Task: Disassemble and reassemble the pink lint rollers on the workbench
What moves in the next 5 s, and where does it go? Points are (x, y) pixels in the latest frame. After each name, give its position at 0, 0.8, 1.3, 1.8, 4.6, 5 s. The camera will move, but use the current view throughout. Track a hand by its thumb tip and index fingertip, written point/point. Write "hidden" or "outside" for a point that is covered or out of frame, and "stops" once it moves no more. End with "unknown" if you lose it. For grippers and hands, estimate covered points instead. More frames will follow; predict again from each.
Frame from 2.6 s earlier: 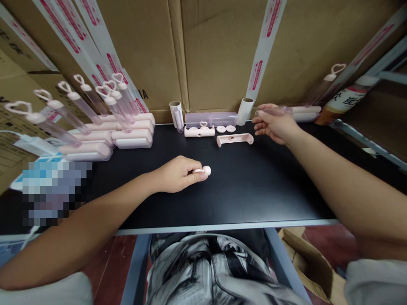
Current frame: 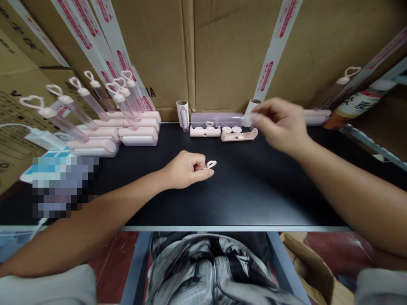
pink heart-shaped handle cap: (211, 164) (237, 127) stops
pink roller bracket: (239, 136) (239, 136) (239, 136) (229, 136) (238, 132) (238, 132)
pink roller bracket: (92, 145) (92, 145) (92, 145) (92, 145) (181, 140) (213, 141)
translucent purple roller cover: (94, 153) (94, 153) (94, 153) (94, 153) (180, 154) (217, 153)
white adhesive lint roll: (92, 152) (92, 152) (92, 152) (92, 152) (181, 149) (215, 150)
clear pink handle tube: (69, 128) (69, 128) (69, 128) (69, 128) (157, 113) (183, 137)
pink heart-shaped handle cap: (37, 105) (37, 105) (37, 105) (37, 105) (119, 68) (157, 129)
left hand: (212, 172)/(193, 174) (213, 168)/(205, 169) (212, 169)/(205, 172) (211, 170)/(204, 174) (142, 83)/(102, 69) (210, 150)/(203, 144)
right hand: (252, 119)/(252, 116) (241, 121)/(242, 121) (240, 124)/(239, 124) (234, 139)/(230, 137) (205, 179)/(202, 151) (219, 158)/(217, 137)

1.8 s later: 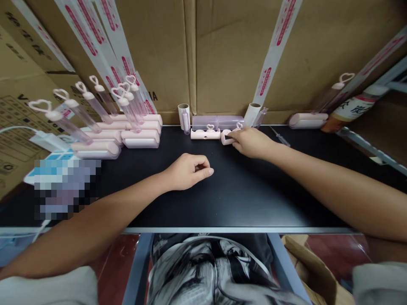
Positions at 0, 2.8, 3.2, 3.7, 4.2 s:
pink roller bracket: (230, 139) (239, 135) stops
pink roller bracket: (94, 147) (183, 142) (214, 144) (159, 106) (167, 103)
translucent purple roller cover: (97, 155) (183, 156) (219, 155) (213, 145) (200, 143)
white adhesive lint roll: (95, 153) (183, 151) (216, 152) (172, 109) (180, 112)
clear pink handle tube: (73, 130) (160, 116) (185, 139) (121, 99) (121, 93)
pink heart-shaped handle cap: (45, 109) (125, 73) (160, 131) (80, 89) (73, 74)
left hand: (213, 172)/(206, 175) (150, 89)/(114, 76) (212, 152)/(205, 147) (145, 93)/(150, 99) (146, 95)/(154, 106)
right hand: (235, 142)/(231, 139) (207, 180)/(204, 153) (221, 160)/(219, 140) (212, 153)/(213, 133) (201, 150)/(202, 140)

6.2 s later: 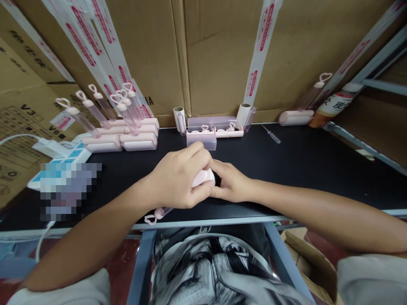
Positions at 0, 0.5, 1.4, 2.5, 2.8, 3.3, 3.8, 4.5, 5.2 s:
pink roller bracket: (202, 178) (192, 172) (199, 161) (157, 151) stops
white adhesive lint roll: (209, 178) (207, 176) (222, 161) (217, 156) (219, 156) (217, 156) (211, 153) (212, 155) (210, 160)
clear pink handle tube: (166, 210) (174, 202) hidden hidden (142, 166) stops
pink heart-shaped handle cap: (154, 217) (156, 216) hidden hidden (117, 174) stops
left hand: (208, 181)/(204, 174) (202, 183)/(200, 171) (200, 167)/(201, 162) (189, 168)/(186, 162) (209, 164)/(204, 154) (207, 161)/(197, 151) (203, 151)/(190, 147) (200, 156)/(189, 152) (197, 166)/(189, 162)
right hand: (201, 194)/(201, 176) (201, 193)/(199, 171) (210, 176)/(210, 154) (214, 167)/(211, 155) (213, 168)/(210, 155) (215, 167)/(211, 156) (226, 158)/(214, 148) (229, 160)/(218, 150) (223, 162)/(217, 156)

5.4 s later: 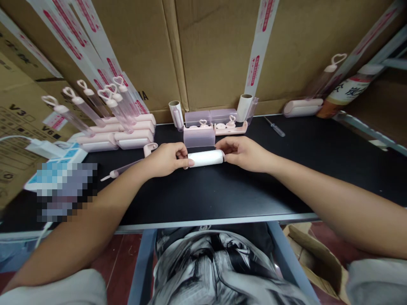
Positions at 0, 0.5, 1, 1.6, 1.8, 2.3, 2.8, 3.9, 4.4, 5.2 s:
white adhesive lint roll: (205, 158) (207, 165) (206, 170) (206, 170) (206, 170) (206, 170) (241, 124) (245, 115) (225, 143) (175, 126)
round pink end cap: hidden (189, 162) (179, 165) (182, 154) (182, 155) (187, 156) hidden (190, 149) stops
round pink end cap: (224, 157) (223, 154) (219, 156) (217, 157) (215, 157) (212, 156) (214, 156) (210, 148) stops
left hand: (193, 163)/(185, 160) (192, 174)/(186, 164) (179, 172)/(181, 165) (183, 156)/(180, 156) (183, 159)/(181, 158) (187, 161)/(192, 157) (211, 176)/(216, 158) (219, 170)/(213, 150) (219, 157)/(227, 120) (180, 132)/(171, 108)
right hand: (224, 160)/(215, 152) (226, 158)/(216, 149) (221, 158)/(219, 158) (219, 159)/(215, 160) (217, 159)/(214, 161) (217, 153)/(214, 155) (242, 124)/(241, 115) (250, 115)/(255, 98) (221, 155)/(228, 127) (220, 151)/(220, 148)

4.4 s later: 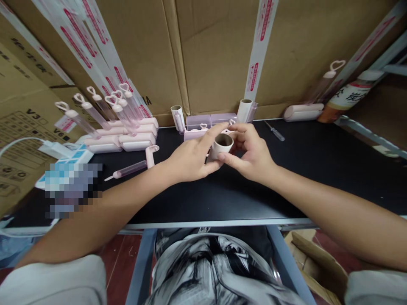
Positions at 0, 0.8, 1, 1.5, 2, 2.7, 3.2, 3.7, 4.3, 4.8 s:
pink roller bracket: (151, 157) (151, 157) (151, 157) (153, 164) (223, 173) (216, 179) (223, 165) (230, 148) (225, 140) (224, 138)
white adhesive lint roll: (221, 147) (176, 129) stops
clear pink handle tube: (134, 169) (134, 169) (134, 169) (141, 165) (204, 170) (199, 175) (190, 158) (196, 166) (198, 172) (198, 165)
left hand: (217, 160)/(225, 125) (181, 135)/(173, 112) (176, 129)/(165, 108) (153, 168)/(151, 167) (217, 185)/(207, 167) (213, 188)/(203, 184) (207, 158)/(194, 173) (209, 171)/(193, 175) (212, 178)/(197, 179) (203, 174)/(201, 168)
right hand: (218, 158)/(226, 131) (219, 154)/(219, 151) (219, 155)/(219, 153) (217, 158)/(217, 157) (219, 173)/(209, 162) (214, 183)/(210, 186) (221, 171)/(223, 177) (235, 160)/(238, 149) (233, 144)/(231, 145) (231, 141)/(226, 138)

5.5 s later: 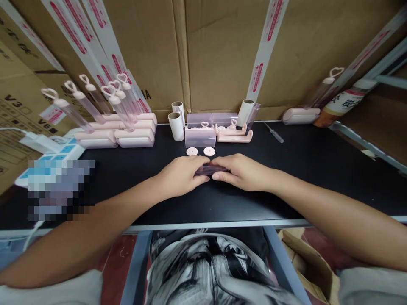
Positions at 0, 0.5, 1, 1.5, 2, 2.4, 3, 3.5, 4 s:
clear pink handle tube: (209, 170) (220, 169) (217, 158) (218, 157) (219, 153) (218, 156) (211, 165) (175, 138) (177, 138)
pink heart-shaped handle cap: hidden (203, 170) (190, 151) (177, 143) (191, 147) stops
left hand: (205, 178)/(207, 168) (207, 176)/(203, 171) (200, 153)/(194, 157) (178, 143)/(174, 145) (192, 147)/(190, 148) (192, 146)/(190, 142) (206, 171)/(209, 163) (179, 144)/(172, 139) (182, 141)/(172, 131)
right hand: (213, 178)/(212, 174) (216, 178)/(218, 174) (216, 165)/(218, 163) (218, 164)/(217, 162) (220, 160)/(216, 157) (220, 162)/(215, 152) (221, 158)/(220, 161) (219, 182)/(210, 172) (217, 184)/(210, 176)

